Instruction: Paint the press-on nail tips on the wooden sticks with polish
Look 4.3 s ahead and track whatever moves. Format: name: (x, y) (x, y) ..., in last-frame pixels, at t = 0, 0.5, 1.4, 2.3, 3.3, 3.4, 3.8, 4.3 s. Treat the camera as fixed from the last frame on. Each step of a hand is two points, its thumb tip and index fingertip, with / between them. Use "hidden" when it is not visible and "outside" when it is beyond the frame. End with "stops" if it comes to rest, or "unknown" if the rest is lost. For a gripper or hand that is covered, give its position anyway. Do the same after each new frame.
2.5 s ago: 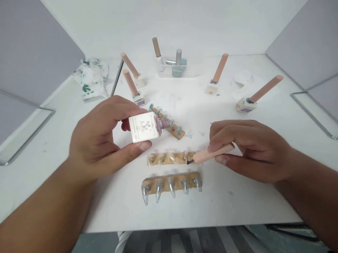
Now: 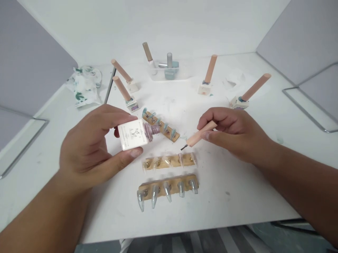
peach nail polish brush cap: (201, 134) (203, 139) (202, 145) (202, 149) (201, 140) (203, 138) (202, 138) (203, 146)
right hand: (205, 134)/(205, 135) (205, 138)/(204, 137) (208, 143)/(204, 143) (209, 150)/(207, 151) (204, 142)/(204, 142) (206, 140)/(207, 141) (206, 138)/(206, 140) (208, 146)/(207, 146)

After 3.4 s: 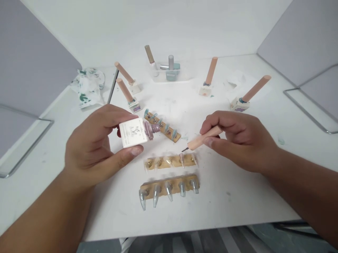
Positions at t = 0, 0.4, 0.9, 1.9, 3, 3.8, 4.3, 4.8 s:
peach nail polish brush cap: (203, 138) (203, 138) (204, 146) (201, 151) (200, 147) (202, 138) (200, 144) (201, 142)
right hand: (207, 140)/(208, 141) (206, 138)/(207, 140) (208, 146)/(207, 146) (207, 150)/(207, 152) (206, 147)/(204, 148) (206, 139)/(206, 140) (206, 144)/(204, 145) (206, 143)/(206, 143)

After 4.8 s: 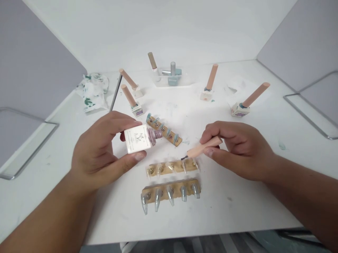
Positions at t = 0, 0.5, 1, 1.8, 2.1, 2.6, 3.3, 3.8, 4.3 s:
peach nail polish brush cap: (203, 148) (204, 159) (204, 157) (205, 162) (207, 162) (208, 166) (210, 165) (201, 146) (201, 142)
left hand: (143, 152)/(147, 126) (144, 152)/(147, 124) (143, 153)/(144, 123) (144, 152)/(144, 123) (143, 152)/(145, 124) (143, 153)/(144, 124) (143, 153)/(144, 124) (139, 150)/(141, 130) (142, 147)/(145, 130)
right hand: (207, 148)/(207, 148) (208, 158)/(208, 160) (211, 156)/(210, 157) (209, 161)/(210, 165) (211, 162)/(212, 164) (212, 165)/(214, 169) (213, 165)/(216, 168) (206, 144)/(203, 143) (207, 143)/(206, 142)

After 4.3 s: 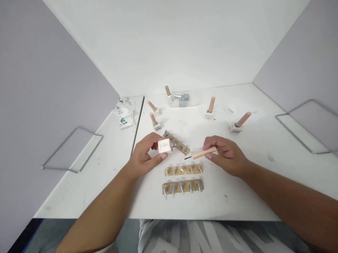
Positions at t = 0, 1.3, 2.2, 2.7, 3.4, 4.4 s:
white square nail polish bottle: (165, 145) (158, 161) (164, 163) (166, 164) (165, 165) (161, 162)
peach nail polish brush cap: (203, 153) (195, 159) (187, 163) (189, 163) (194, 160) (198, 157)
left hand: (165, 154)/(167, 144) (156, 172)/(160, 156) (164, 173)/(167, 161) (166, 173)/(168, 162) (165, 175)/(168, 160) (161, 171)/(165, 158)
right hand: (207, 153)/(206, 152) (202, 163)/(198, 158) (191, 166)/(190, 167) (194, 165)/(192, 166) (198, 160)/(196, 158) (200, 154)/(200, 158)

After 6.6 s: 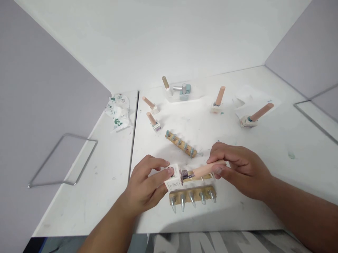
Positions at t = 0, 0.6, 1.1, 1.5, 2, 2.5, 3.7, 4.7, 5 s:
white square nail polish bottle: (174, 177) (170, 178) (165, 173) (166, 172) (167, 173) (169, 173) (170, 174) (176, 179) (173, 176)
peach nail polish brush cap: (208, 169) (207, 166) (211, 165) (210, 165) (209, 165) (209, 166) (211, 168) (209, 163) (210, 162)
left hand: (164, 178)/(174, 173) (169, 184)/(172, 164) (167, 183)/(167, 162) (167, 184)/(167, 163) (168, 185)/(168, 163) (170, 186)/(170, 164) (170, 185)/(170, 165) (174, 184)/(174, 169) (171, 182)/(172, 167)
right hand: (211, 165)/(210, 169) (209, 161)/(211, 168) (215, 161)/(212, 162) (214, 161)/(211, 161) (213, 161)/(210, 163) (214, 163)/(210, 163) (215, 165)/(211, 164) (213, 160)/(208, 159) (215, 159)/(210, 158)

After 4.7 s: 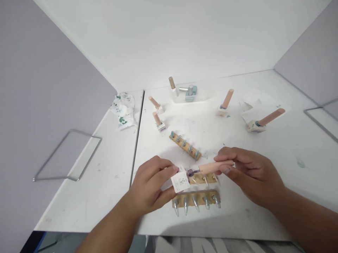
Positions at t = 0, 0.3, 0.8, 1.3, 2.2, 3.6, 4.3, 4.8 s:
white square nail polish bottle: (181, 181) (178, 178) (168, 165) stops
peach nail polish brush cap: (215, 167) (217, 165) (212, 169) (210, 171) (215, 174) (211, 180) (214, 187) (208, 184)
left hand: (178, 186)/(180, 171) (175, 184)/(177, 168) (167, 171)/(167, 158) stops
right hand: (220, 163)/(214, 163) (222, 163)/(216, 162) (216, 165)/(214, 169) (214, 167)/(212, 171) (218, 170)/(219, 175) (214, 180)/(216, 184) (216, 187)/(218, 193) (211, 188)/(208, 189)

